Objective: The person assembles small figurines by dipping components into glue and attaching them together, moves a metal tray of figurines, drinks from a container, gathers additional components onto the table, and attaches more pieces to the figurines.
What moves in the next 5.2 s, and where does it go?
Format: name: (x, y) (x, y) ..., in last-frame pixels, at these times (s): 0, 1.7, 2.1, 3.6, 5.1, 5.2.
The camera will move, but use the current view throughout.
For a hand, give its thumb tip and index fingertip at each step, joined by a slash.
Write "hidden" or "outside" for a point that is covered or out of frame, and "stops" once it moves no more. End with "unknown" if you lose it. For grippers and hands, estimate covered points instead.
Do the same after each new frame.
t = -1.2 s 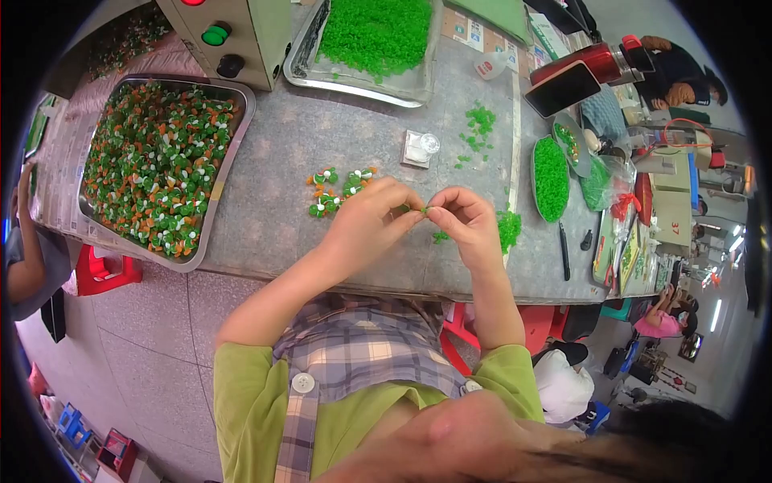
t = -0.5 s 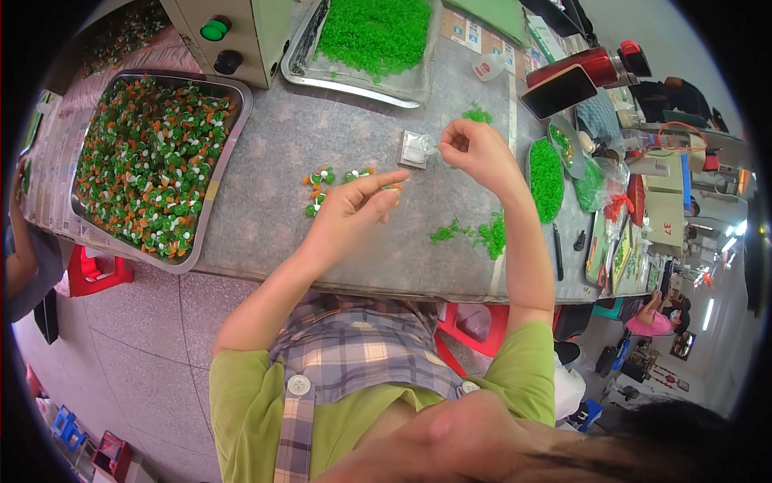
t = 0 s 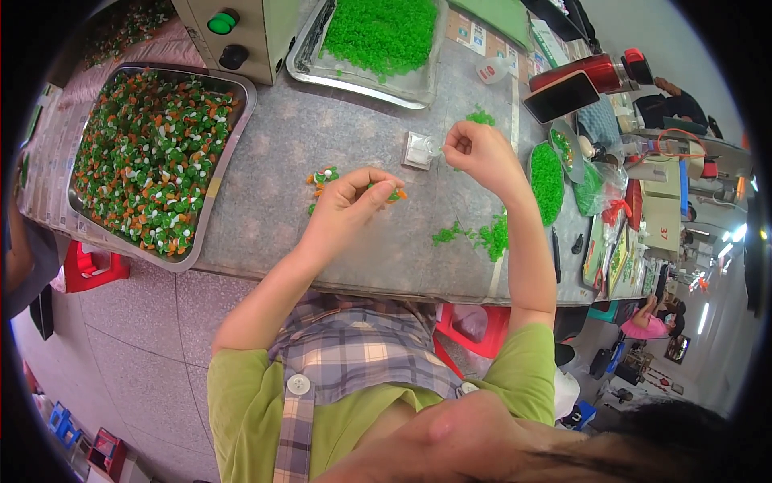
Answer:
green, white and orange figurine: (393, 194) (409, 215) (409, 217) (412, 221) (423, 223) (423, 224)
tiny green plastic piece: (442, 150) (420, 217) hidden hidden hidden hidden
left hand: (389, 183)/(399, 184) (418, 235)/(414, 199) (419, 236)/(410, 200) (417, 239)/(415, 204) (428, 240)/(427, 204) (428, 242)/(429, 207)
right hand: (451, 151)/(456, 150) (424, 219)/(428, 216) (423, 219)/(427, 216) (428, 224)/(433, 219) (434, 222)/(439, 223) (433, 224)/(439, 224)

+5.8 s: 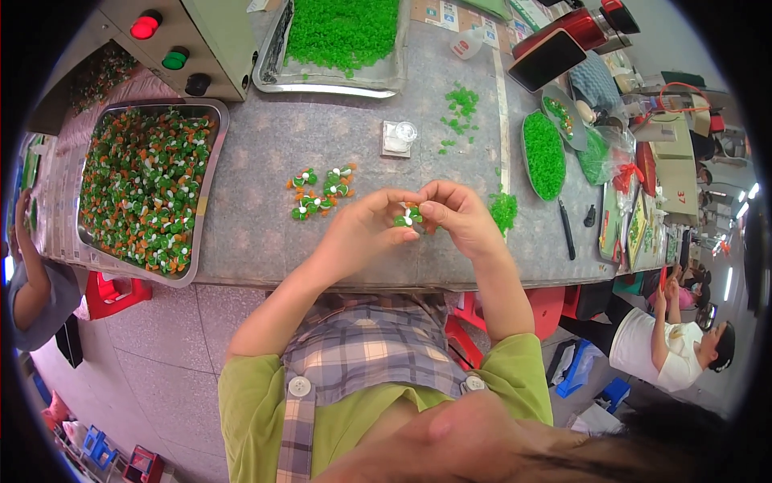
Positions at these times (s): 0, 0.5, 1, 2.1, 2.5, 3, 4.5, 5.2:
green, white and orange figurine: (410, 217) (388, 200) (407, 216) (369, 179) (374, 181) (390, 196) hidden hidden
green, white and orange figurine: (339, 174) (339, 174) (339, 174) (339, 174) (339, 174) (339, 174) (339, 174) (343, 157)
left hand: (415, 234)/(416, 197) (392, 199)/(398, 193) (405, 200)/(407, 198) (365, 179)/(374, 163) (376, 188)/(379, 164) (395, 215)/(392, 171) (137, 160)/(116, 150) (348, 165)/(348, 151)
right hand: (423, 205)/(417, 201) (456, 157)/(457, 152) (427, 200)/(428, 195) (425, 135)/(428, 140) (426, 137)/(429, 141) (408, 199)/(409, 194) (429, 223)/(434, 216) (447, 198)/(445, 192)

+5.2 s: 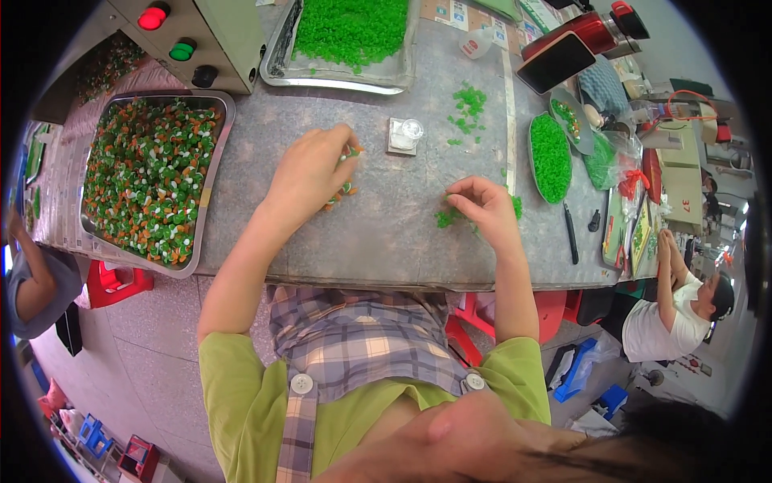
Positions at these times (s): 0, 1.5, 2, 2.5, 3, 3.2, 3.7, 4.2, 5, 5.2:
green, white and orange figurine: (350, 152) (402, 210) (382, 185) (372, 188) (388, 200) (391, 204) (393, 207) (397, 207) (404, 211) (405, 215)
tiny green plastic piece: (444, 198) (415, 206) (435, 136) (428, 130) (405, 198) (404, 203) hidden hidden hidden hidden
left hand: (354, 160)/(354, 146) (416, 224)/(404, 168) (391, 198)/(400, 176) (392, 203)/(394, 165) (404, 221)/(401, 173) (402, 224)/(405, 179) (404, 225)/(405, 181) (404, 221)/(407, 172) (407, 229)/(415, 172) (407, 232)/(409, 177)
right hand: (453, 197)/(451, 191) (422, 199)/(420, 198) (442, 136)/(442, 137) (434, 131)/(436, 133) (413, 199)/(419, 191) (410, 207)/(417, 200) (409, 205)/(413, 199) (409, 204)/(415, 201) (423, 187)/(418, 187) (421, 195)/(409, 197)

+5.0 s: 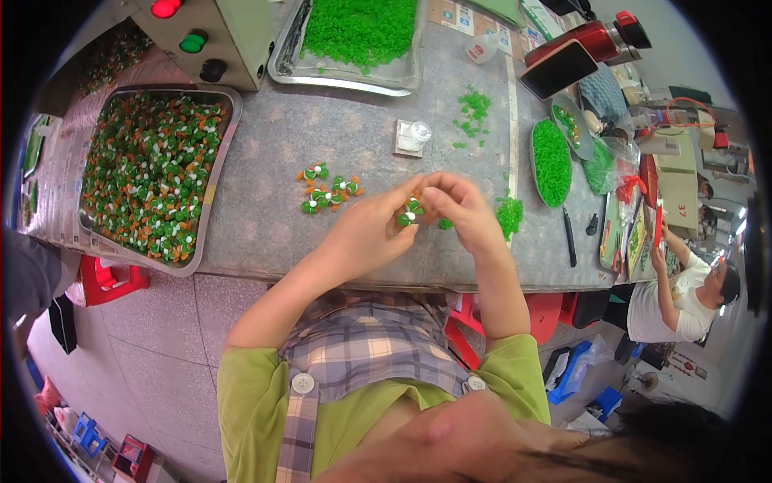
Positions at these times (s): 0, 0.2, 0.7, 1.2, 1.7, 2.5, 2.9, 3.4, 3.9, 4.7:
green, white and orange figurine: (410, 213) (411, 216) (399, 194) (399, 197) (400, 192) (388, 173) (400, 186) (402, 188) (403, 193) hidden
left hand: (413, 231)/(421, 174) (412, 233)/(415, 179) (396, 189)/(404, 183) (410, 198)/(410, 185) (401, 192)/(403, 173) (390, 183)/(394, 152) (408, 203)/(403, 160) (412, 207)/(402, 166) (407, 209)/(401, 171) (312, 163)/(314, 145)
right hand: (429, 189)/(424, 189) (427, 196)/(414, 198) (463, 142)/(464, 138) (427, 190)/(423, 188) (443, 148)/(444, 149) (441, 137)/(443, 140) (422, 187)/(422, 183) (418, 192)/(419, 190) (423, 190)/(422, 189) (446, 202)/(449, 197)

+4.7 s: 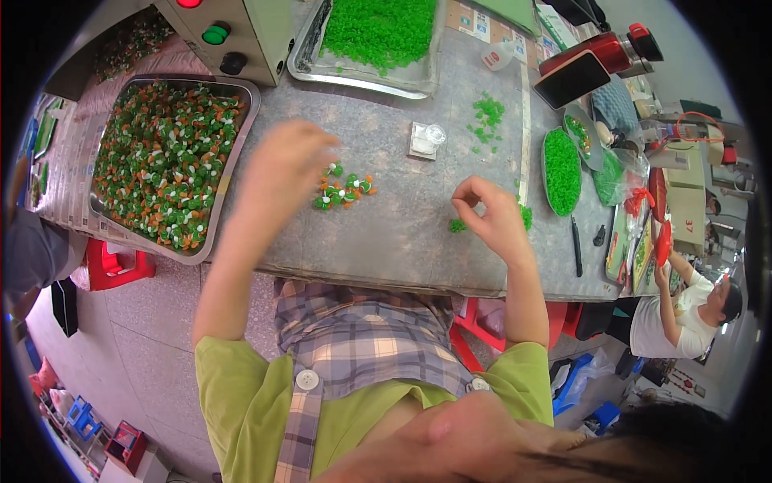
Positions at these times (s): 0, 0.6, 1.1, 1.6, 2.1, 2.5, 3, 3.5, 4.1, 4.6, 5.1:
green, white and orange figurine: (358, 184) (423, 196) (416, 188) (394, 175) (408, 186) (416, 190) (419, 194) (419, 199) (409, 184) (411, 194) (400, 187)
tiny green plastic piece: hidden (434, 196) (429, 188) (446, 137) (431, 182) (426, 188) hidden hidden hidden hidden hidden
left hand: (327, 159)/(330, 142) (420, 202)/(422, 190) (420, 195)/(418, 183) (404, 195)/(407, 152) (412, 203)/(415, 165) (418, 206)/(421, 172) (426, 217)/(420, 175) (424, 220)/(419, 177) (407, 188)/(417, 178) (424, 200)/(424, 185) (419, 197)/(423, 178)
right hand: (457, 206)/(460, 201) (442, 199)/(441, 181) (436, 189)/(435, 185) (451, 141)/(456, 138) (437, 182)/(440, 180) (429, 191)/(433, 189) (430, 195)/(436, 192) (439, 193)/(443, 192) (476, 163)/(478, 153) (453, 190)/(457, 186) (450, 171)/(450, 170)

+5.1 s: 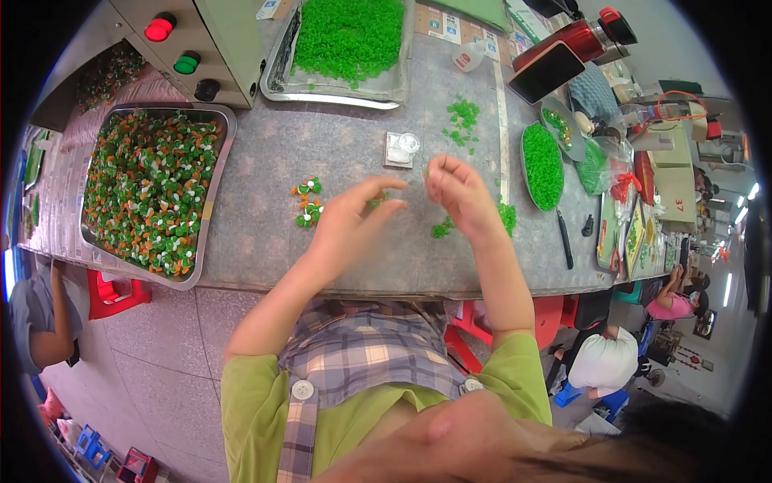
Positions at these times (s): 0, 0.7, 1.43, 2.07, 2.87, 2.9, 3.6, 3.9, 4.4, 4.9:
green, white and orange figurine: (379, 199) (379, 184) (392, 197) (358, 181) hidden hidden hidden hidden hidden hidden
green, white and orange figurine: hidden hidden hidden hidden (334, 213) (336, 212) (395, 214) (392, 213) (387, 212) (390, 203)
tiny green plastic piece: hidden hidden hidden hidden (428, 210) (426, 209) (406, 211) (430, 148) (424, 143) (410, 194)
left hand: (399, 207)/(402, 188) (382, 195)/(384, 163) (400, 216)/(392, 175) (353, 191)/(341, 151) (331, 213)/(332, 198) (335, 215)/(336, 199) (399, 215)/(393, 209) (390, 212)/(389, 200) (391, 222)/(396, 195) (405, 219)/(404, 185)
right hand: (428, 178)/(428, 177) (430, 147)/(429, 150) (406, 199)/(408, 197) (434, 187)/(433, 182) (433, 210)/(435, 206) (432, 207)/(433, 203) (415, 211)/(412, 206) (434, 149)/(434, 149) (430, 145)/(433, 144) (421, 190)/(419, 190)

